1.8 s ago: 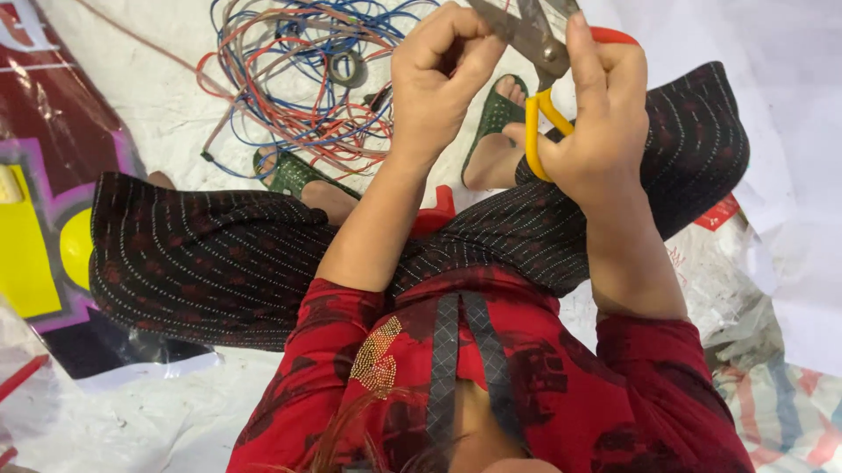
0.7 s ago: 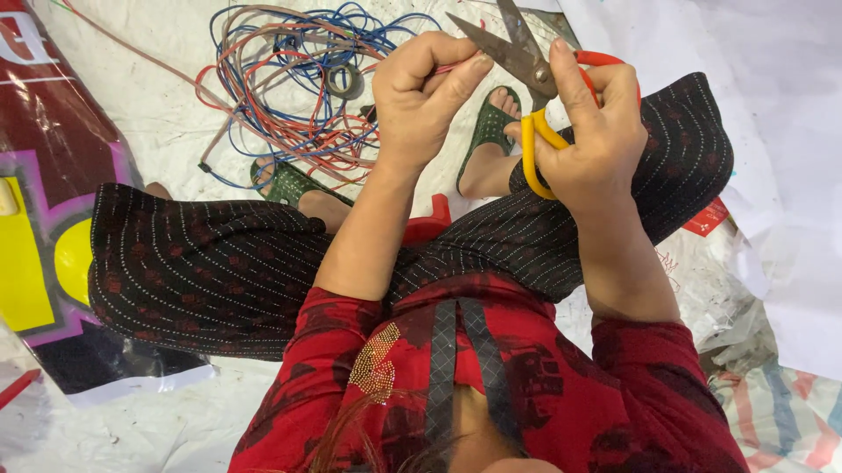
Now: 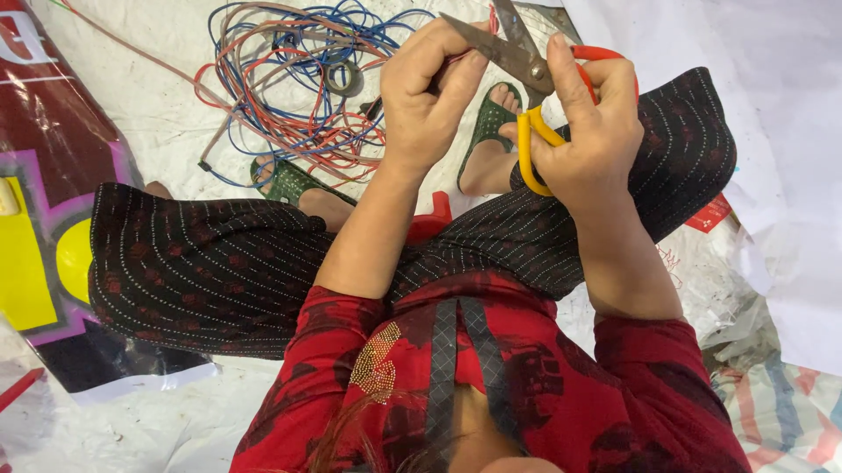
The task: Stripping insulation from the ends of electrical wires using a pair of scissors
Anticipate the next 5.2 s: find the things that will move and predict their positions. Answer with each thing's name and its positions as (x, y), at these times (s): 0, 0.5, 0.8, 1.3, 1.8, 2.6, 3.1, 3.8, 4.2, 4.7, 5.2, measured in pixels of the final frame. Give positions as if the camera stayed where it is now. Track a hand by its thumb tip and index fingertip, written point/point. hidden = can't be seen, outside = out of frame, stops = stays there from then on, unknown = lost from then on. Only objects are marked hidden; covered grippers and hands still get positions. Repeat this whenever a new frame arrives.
scissors with red and yellow handles: (539, 79) (539, 82) (546, 77) (540, 76) (539, 80) (607, 106) (612, 100) (625, 92) (632, 91) (574, 90) (538, 78)
red electrical wire: (479, 47) (470, 63) (470, 51) (477, 47) (480, 44) (549, 114) (537, 109) (535, 111) (549, 103) (496, 35) (482, 36)
left hand: (482, 58)/(488, 46) (494, 74)/(477, 78) (480, 60)/(483, 52) (484, 56)/(497, 47) (483, 53)/(488, 57) (538, 112)/(546, 127) (549, 120)/(540, 120) (541, 134)/(534, 127) (544, 109)/(557, 103) (477, 48)/(496, 35) (471, 50)/(486, 37)
right hand: (491, 125)/(551, 43) (491, 127)/(550, 48) (487, 122)/(565, 37) (488, 123)/(555, 39) (492, 122)/(551, 46) (559, 126)/(606, 54) (567, 119)/(618, 44) (580, 113)/(651, 38) (582, 109)/(651, 41) (513, 149)/(586, 36) (484, 151)/(550, 44)

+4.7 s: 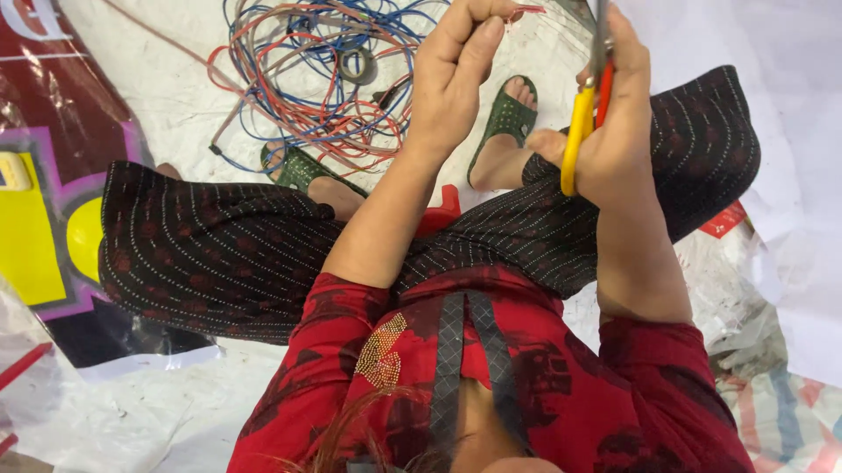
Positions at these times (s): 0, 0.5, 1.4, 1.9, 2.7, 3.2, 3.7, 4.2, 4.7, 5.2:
scissors with red and yellow handles: (593, 76) (555, 63) (553, 66) (556, 65) (560, 69) (567, 77) (648, 85) (640, 85) (642, 78) (616, 89)
red electrical wire: (513, 14) (498, 15) (486, 43) (488, 44) (505, 31) (516, 22) (557, 61) (583, 85) (575, 95) (543, 42)
left hand: (493, 28)/(513, 14) (486, 30)/(502, 16) (511, 42)/(503, 47) (512, 42)/(503, 44) (503, 42)/(514, 36) (501, 34)/(512, 22) (546, 76)/(554, 61) (568, 98)/(578, 91) (561, 101)/(581, 89) (528, 58)/(545, 41)
right hand: (526, 137)/(610, 18) (494, 139)/(570, 26) (496, 127)/(571, 31) (502, 127)/(574, 28) (511, 108)/(579, 27) (519, 105)/(574, 48) (590, 102)/(653, 34) (583, 97)/(642, 36) (583, 108)/(625, 35) (556, 123)/(638, 25)

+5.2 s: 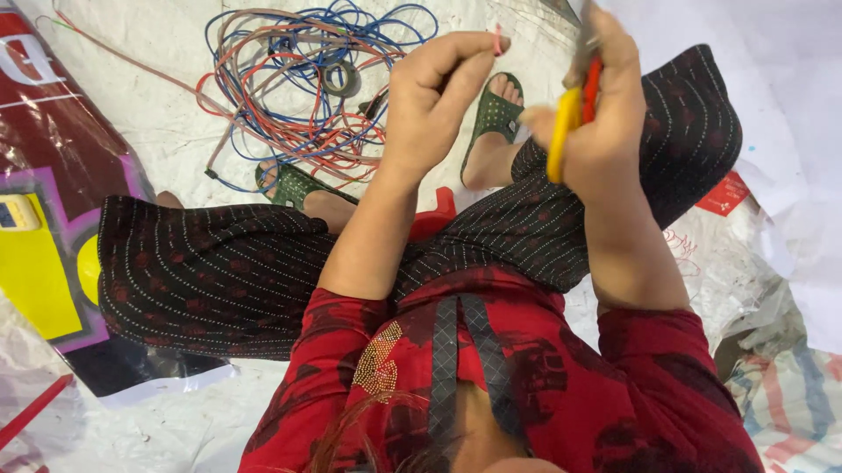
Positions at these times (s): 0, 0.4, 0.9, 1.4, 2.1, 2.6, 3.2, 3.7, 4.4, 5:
scissors with red and yellow handles: (579, 81) (525, 70) (522, 78) (523, 109) (514, 120) (507, 128) (515, 126) (509, 116) (508, 109) (503, 119)
red electrical wire: (497, 43) (472, 30) (461, 51) (463, 58) (459, 79) (449, 92) (423, 133) (454, 73) (454, 63) (456, 77)
left hand: (485, 61)/(499, 43) (467, 52)/(477, 35) (455, 57)/(471, 45) (461, 65)/(465, 70) (448, 90)/(451, 94) (432, 108)/(432, 110) (405, 142)/(412, 143) (439, 86)/(443, 97) (443, 78)/(443, 87) (444, 91)/(440, 99)
right hand: (527, 120)/(589, 17) (466, 126)/(542, 21) (489, 126)/(532, 36) (497, 157)/(503, 71) (518, 162)/(487, 110) (518, 166)/(474, 125) (525, 155)/(479, 130) (487, 205)/(491, 65) (487, 198)/(497, 58) (496, 169)/(479, 101)

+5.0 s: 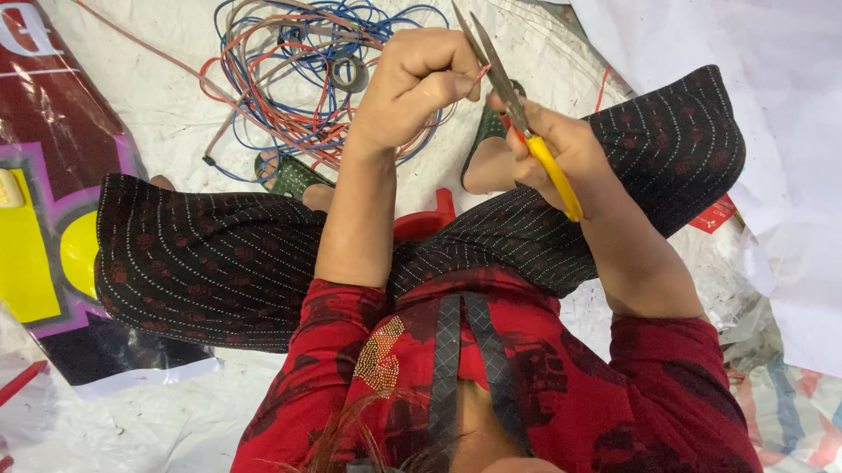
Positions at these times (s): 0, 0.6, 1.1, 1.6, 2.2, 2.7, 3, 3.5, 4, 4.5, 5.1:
scissors with red and yellow handles: (521, 121) (622, 85) (523, 108) (522, 127) (635, 79) (623, 90) (628, 94) (652, 86) (646, 80) (642, 80) (652, 73)
red electrical wire: (480, 75) (487, 72) (481, 79) (477, 85) (513, 47) (550, 100) (555, 111) (569, 90) (565, 78) (564, 88) (574, 98)
left hand: (467, 88)/(461, 96) (469, 87)/(482, 92) (474, 93)/(461, 100) (461, 100)/(453, 106) (498, 65)/(522, 64) (538, 116)/(541, 115) (547, 120)/(550, 121) (561, 100)/(570, 95) (554, 87)/(553, 81) (551, 98)/(559, 92) (563, 101)/(565, 99)
right hand: (512, 170)/(496, 102) (602, 122)/(594, 41) (490, 185)/(515, 79) (505, 177)/(499, 111) (660, 124)/(594, 57) (556, 122)/(615, 43) (562, 119)/(617, 49) (585, 101)/(659, 35) (579, 100)/(652, 32) (573, 100)/(655, 26) (585, 92)/(659, 25)

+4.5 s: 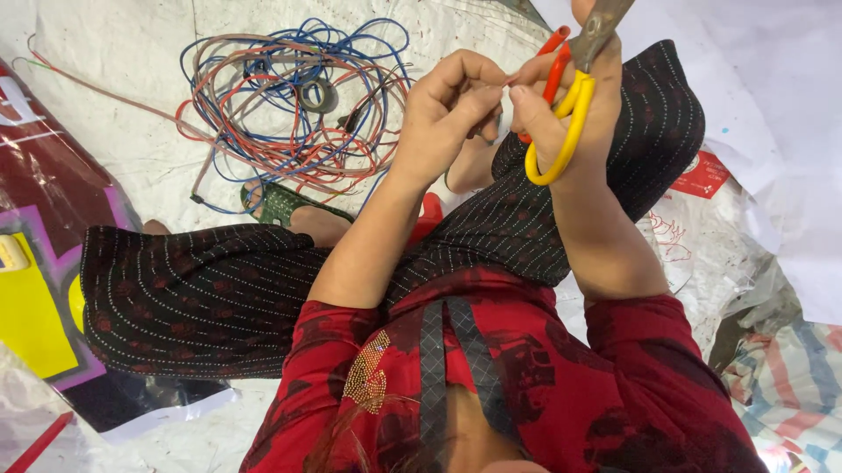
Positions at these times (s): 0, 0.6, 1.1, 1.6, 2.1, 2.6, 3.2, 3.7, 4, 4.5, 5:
red electrical wire: (505, 83) (516, 91) (502, 84) (508, 81) (509, 85) (498, 78) (510, 86) (496, 77) (508, 82) (494, 96) (485, 70)
left hand: (494, 94)/(500, 88) (504, 97)/(502, 95) (491, 90)/(493, 88) (492, 88)/(492, 88) (510, 95)/(512, 64) (487, 78)/(493, 77) (500, 93)/(503, 84) (491, 79)/(493, 75) (499, 83)/(499, 78) (486, 75)/(490, 74) (470, 80)/(474, 82)
right hand: (520, 92)/(582, 9) (529, 83)/(585, 8) (524, 93)/(573, 6) (520, 93)/(574, 6) (523, 89)/(573, 10) (524, 93)/(570, 11) (526, 94)/(566, 15) (538, 83)/(576, 10) (522, 90)/(588, 0) (529, 90)/(572, 14) (525, 84)/(557, 14)

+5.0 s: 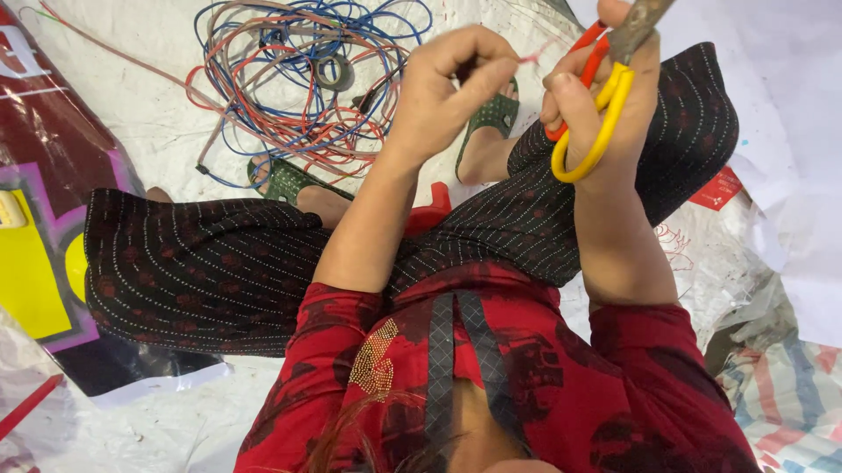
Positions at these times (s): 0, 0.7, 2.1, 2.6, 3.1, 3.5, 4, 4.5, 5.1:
scissors with red and yellow handles: (620, 55) (521, 95) (598, 69) (601, 74) (585, 77) (605, 53) (518, 38) (557, 37) (566, 21)
red electrical wire: (525, 60) (457, 41) (478, 46) (533, 89) (507, 103) (446, 3) outside outside outside
left hand: (509, 70)/(511, 72) (449, 47)/(443, 54) (466, 53)/(464, 59) (523, 97)/(517, 99) (487, 107)/(487, 107) (436, 12)/(450, 8) (495, 7)/outside outside outside
right hand: (563, 80)/(608, 8) (502, 167)/(512, 55) (543, 96)/(586, 20) (548, 98)/(587, 34) (543, 117)/(567, 36) (545, 88)/(606, 3) (478, 91)/(513, 4) (516, 85)/(542, 2) (513, 86)/outside

